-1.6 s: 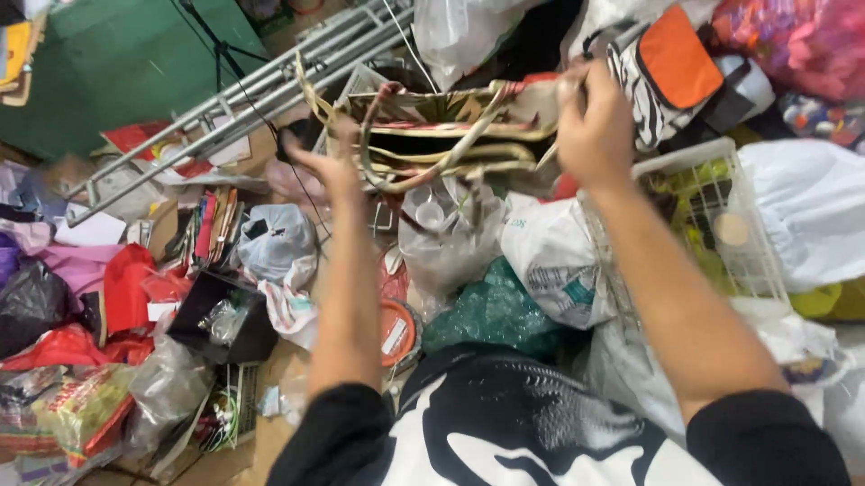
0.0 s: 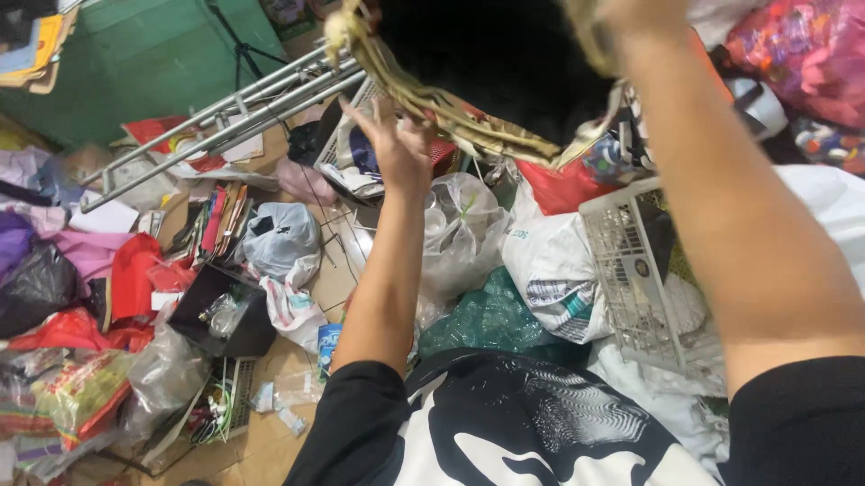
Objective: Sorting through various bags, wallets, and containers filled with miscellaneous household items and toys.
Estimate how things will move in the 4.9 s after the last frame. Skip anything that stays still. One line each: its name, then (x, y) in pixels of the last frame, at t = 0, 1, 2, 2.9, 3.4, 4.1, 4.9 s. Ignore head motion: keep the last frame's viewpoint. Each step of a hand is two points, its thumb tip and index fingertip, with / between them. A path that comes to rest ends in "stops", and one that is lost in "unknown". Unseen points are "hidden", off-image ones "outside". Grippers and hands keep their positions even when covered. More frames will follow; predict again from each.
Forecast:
dark brown envelope wallet: (657, 229) (625, 261) (684, 234) (558, 230) (520, 207) (478, 233) (550, 282)
white plastic lattice basket: (655, 277) (684, 283) (680, 288) (669, 261) stops
left hand: (391, 107)/(398, 89) (591, 306)/(586, 277) (620, 261)/(609, 242) (557, 220)/(485, 191) (485, 229)/(438, 155) (468, 230)/(406, 165) (544, 282)/(550, 269)

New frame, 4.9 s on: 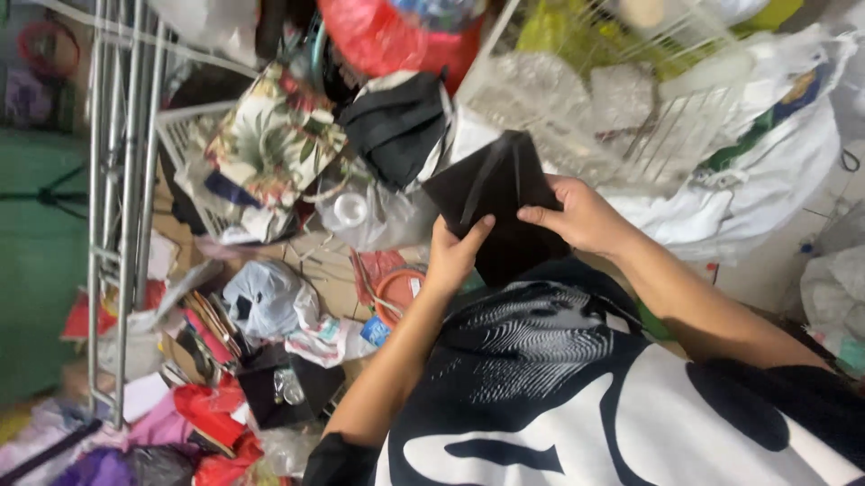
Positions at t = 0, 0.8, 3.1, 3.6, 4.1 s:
floral Putri handbag: (274, 139) (274, 139) (359, 141) hidden hidden
dark brown envelope wallet: (497, 203) (565, 65) stops
zebra backpack with orange pocket: (395, 127) (395, 127) (395, 127) (382, 142) (389, 133)
white plastic lattice basket: (608, 94) (593, 61) hidden (564, 120) (564, 120)
left hand: (491, 219)/(487, 197) (428, 156)/(432, 155) (240, 171)/(223, 156) (401, 152)/(403, 145) (424, 166)/(412, 165)
right hand: (524, 212)/(518, 195) (566, 164)/(557, 129) (421, 175)/(424, 88) unknown

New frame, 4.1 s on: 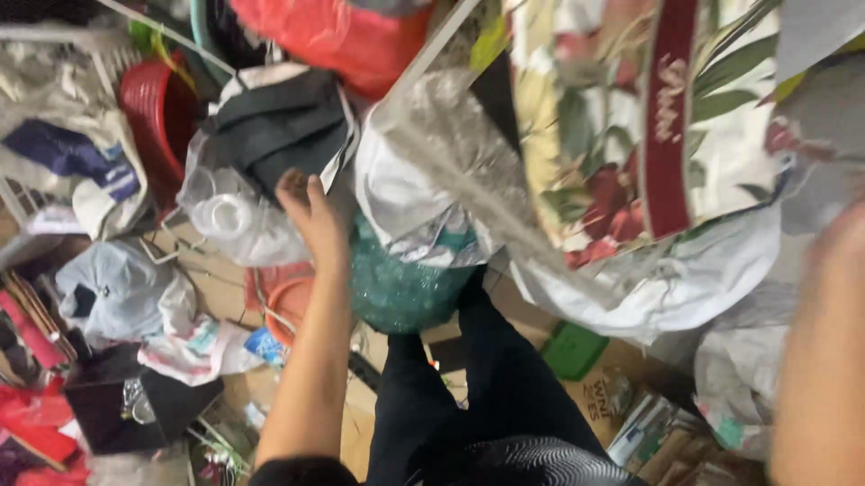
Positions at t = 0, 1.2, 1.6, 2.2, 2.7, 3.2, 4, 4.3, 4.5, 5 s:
floral Putri handbag: hidden (595, 83) (571, 77) (571, 103) stops
zebra backpack with orange pocket: (281, 128) (281, 128) (281, 128) (285, 119) (247, 125) (173, 242) (215, 285) (251, 291) (247, 290) (285, 247)
white plastic lattice basket: (473, 175) (473, 175) (473, 175) (530, 138) (535, 148) stops
left hand: (316, 175)/(302, 168) (487, 108)/(539, 63) (484, 78)/(528, 51) (344, 190)/(321, 168) (257, 174)/(238, 147) outside (53, 460)/outside (82, 443)/(38, 297) (88, 409)/(72, 289) (156, 320)/(138, 250)

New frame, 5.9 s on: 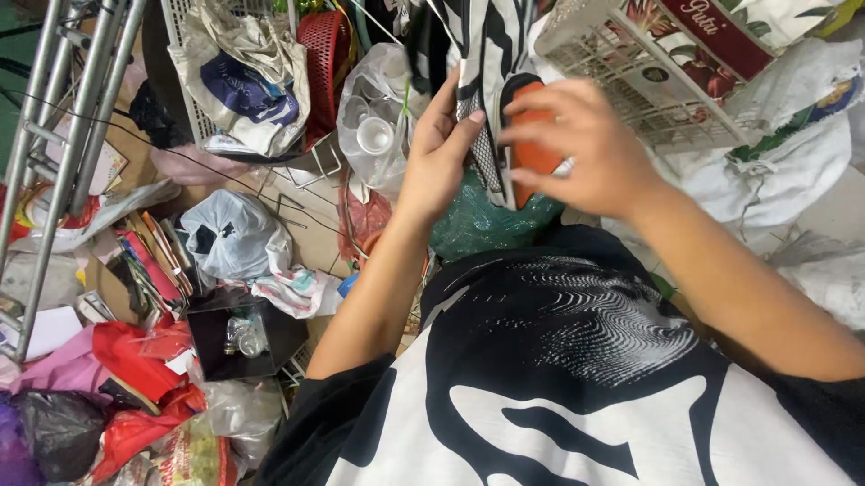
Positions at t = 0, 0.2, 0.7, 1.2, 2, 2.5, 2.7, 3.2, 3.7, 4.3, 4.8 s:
zebra backpack with orange pocket: (493, 88) (487, 82) (512, 82) (623, 75) (815, 89) outside outside (788, 97) outside outside (724, 136)
left hand: (477, 116)/(468, 67) (482, 123)/(471, 73) (526, 159)/(496, 84) (548, 208)/(561, 129) (721, 108)/(707, 94) outside outside (620, 90)/(615, 107) (816, 136)/(826, 104) outside (626, 141)/(603, 115)
right hand: (521, 174)/(515, 127) (513, 176)/(510, 143) (548, 120)/(554, 120) (612, 110)/(612, 99) (815, 133)/(859, 81) outside outside outside (808, 167)/(783, 151) (794, 180)/(766, 152) (734, 225)/(745, 189)

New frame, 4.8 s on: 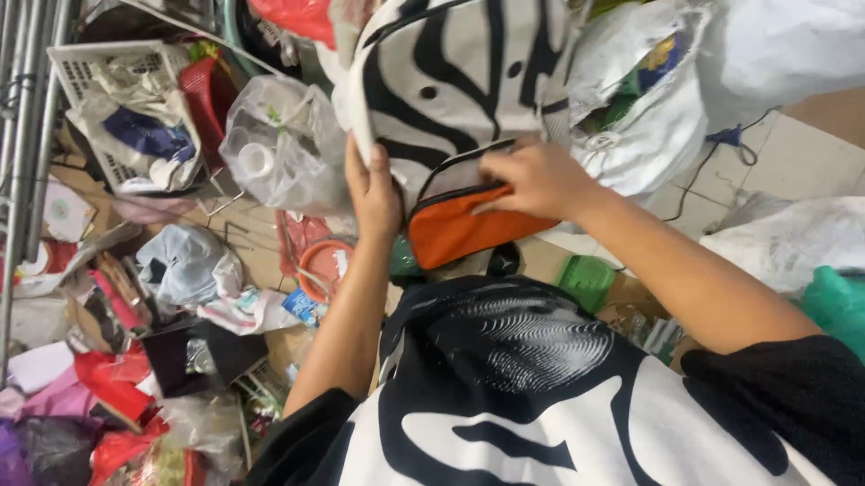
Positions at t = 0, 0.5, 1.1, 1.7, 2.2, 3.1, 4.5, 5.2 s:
zebra backpack with orange pocket: (462, 128) (291, 132) (225, 131) (135, 136) (324, 185) (459, 6) (470, 13) (485, 11)
left hand: (376, 145)/(364, 124) (286, 183)/(304, 133) (86, 68)/(119, 31) (0, 99)/(15, 57) (188, 66)/(222, 50) (395, 24)/outside (430, 46)/(472, 9) (454, 44)/(487, 1)
right hand: (485, 210)/(491, 174) (330, 141)/(334, 144) (287, 279)/(280, 173) (220, 279)/(255, 187) (404, 161)/(408, 97) (472, 141)/(453, 76) (501, 104)/(481, 74) outside

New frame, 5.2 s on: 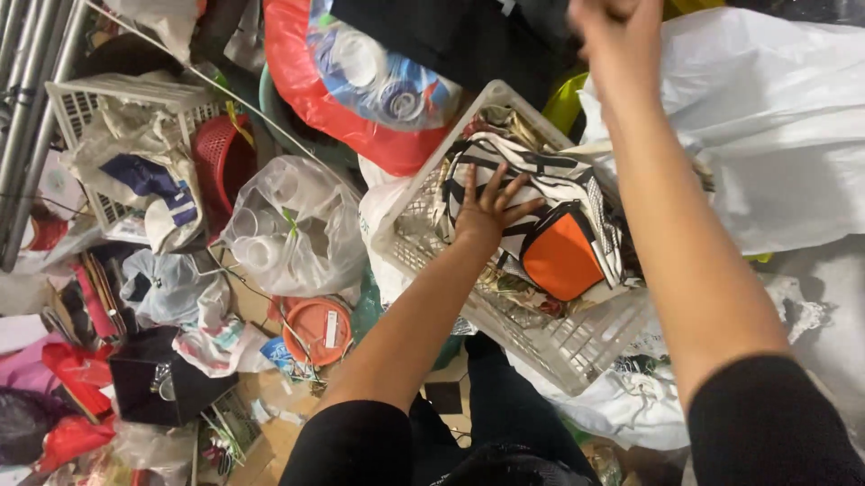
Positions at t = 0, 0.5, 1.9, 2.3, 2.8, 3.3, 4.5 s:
zebra backpack with orange pocket: (534, 216) (503, 264) stops
black tote bag with white logo: (466, 38) (533, 103) (469, 251) (507, 396) outside outside (530, 350)
left hand: (490, 228)/(541, 197) (469, 254)/(468, 212) (440, 321)/(420, 280) (522, 478)/(518, 447) outside (615, 456)/(626, 455) (434, 307)/(487, 277)
right hand: (564, 21)/(581, 14) (667, 221)/(681, 178) (460, 451)/(464, 424) outside outside outside (613, 442)/(694, 410)

